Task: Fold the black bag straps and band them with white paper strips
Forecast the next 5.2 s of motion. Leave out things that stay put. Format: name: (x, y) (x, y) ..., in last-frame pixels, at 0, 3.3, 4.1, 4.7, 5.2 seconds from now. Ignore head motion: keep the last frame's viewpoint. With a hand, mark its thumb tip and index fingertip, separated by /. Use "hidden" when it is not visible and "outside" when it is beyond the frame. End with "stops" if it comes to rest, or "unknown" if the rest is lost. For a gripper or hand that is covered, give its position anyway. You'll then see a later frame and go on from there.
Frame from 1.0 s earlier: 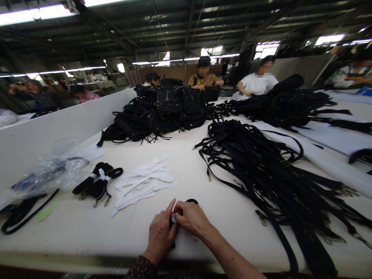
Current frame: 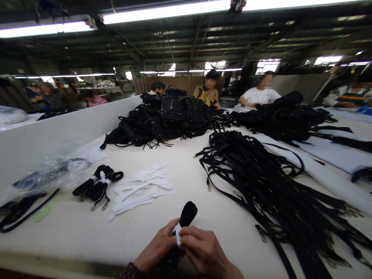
folded black strap with white paper band: (179, 232) hidden (82, 177) stops
long black strap with metal clasps: hidden (231, 235) (221, 225) (182, 219) (183, 218)
left hand: (184, 240)/(187, 219) (177, 214)/(190, 204) (139, 230)/(146, 227) (115, 220)/(119, 212) (133, 207)/(140, 204)
right hand: (187, 244)/(181, 247) (255, 255)/(245, 254) (296, 231)/(291, 229) (232, 213)/(228, 207) (233, 214)/(228, 206)

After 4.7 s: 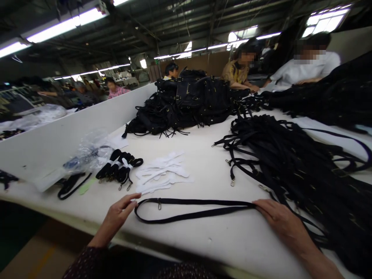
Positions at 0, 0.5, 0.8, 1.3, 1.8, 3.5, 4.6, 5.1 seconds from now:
long black strap with metal clasps: (201, 208) (202, 207) (207, 208) (207, 210) (208, 211) (201, 208) (203, 206) (200, 210)
left hand: (137, 202)/(141, 195) (153, 192)/(159, 190) (160, 203)/(165, 205) (159, 212)/(164, 208) (157, 217)/(161, 211) (135, 220)/(140, 214) (138, 210)/(140, 210) (143, 190)/(144, 193)

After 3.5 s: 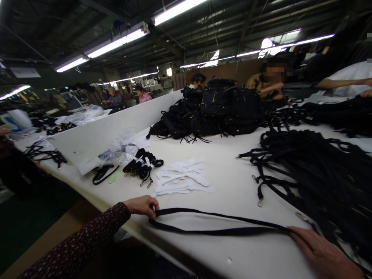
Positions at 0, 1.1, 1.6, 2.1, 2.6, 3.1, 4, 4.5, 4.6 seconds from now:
long black strap with metal clasps: (221, 223) (222, 222) (220, 225) (250, 229) (230, 219) (217, 217) (221, 216) (217, 221) (219, 222)
left hand: (153, 219)/(157, 215) (156, 210)/(157, 210) (164, 192)/(163, 195) unknown

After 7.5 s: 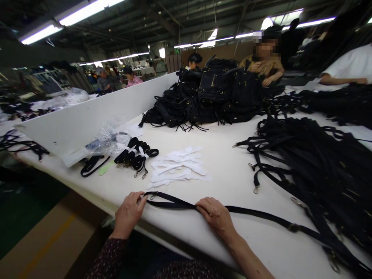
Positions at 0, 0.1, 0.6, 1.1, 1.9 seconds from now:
left hand: (146, 196)/(145, 193) (147, 198)/(146, 197) (146, 194)/(149, 194) (152, 205)/(155, 200) (149, 198)/(153, 191)

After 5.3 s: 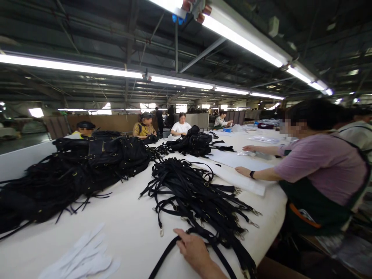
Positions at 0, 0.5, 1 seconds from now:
long black strap with metal clasps: (171, 244) (170, 243) outside
right hand: (178, 243)/(173, 232) (182, 229)/(184, 234) (168, 240)/(158, 236)

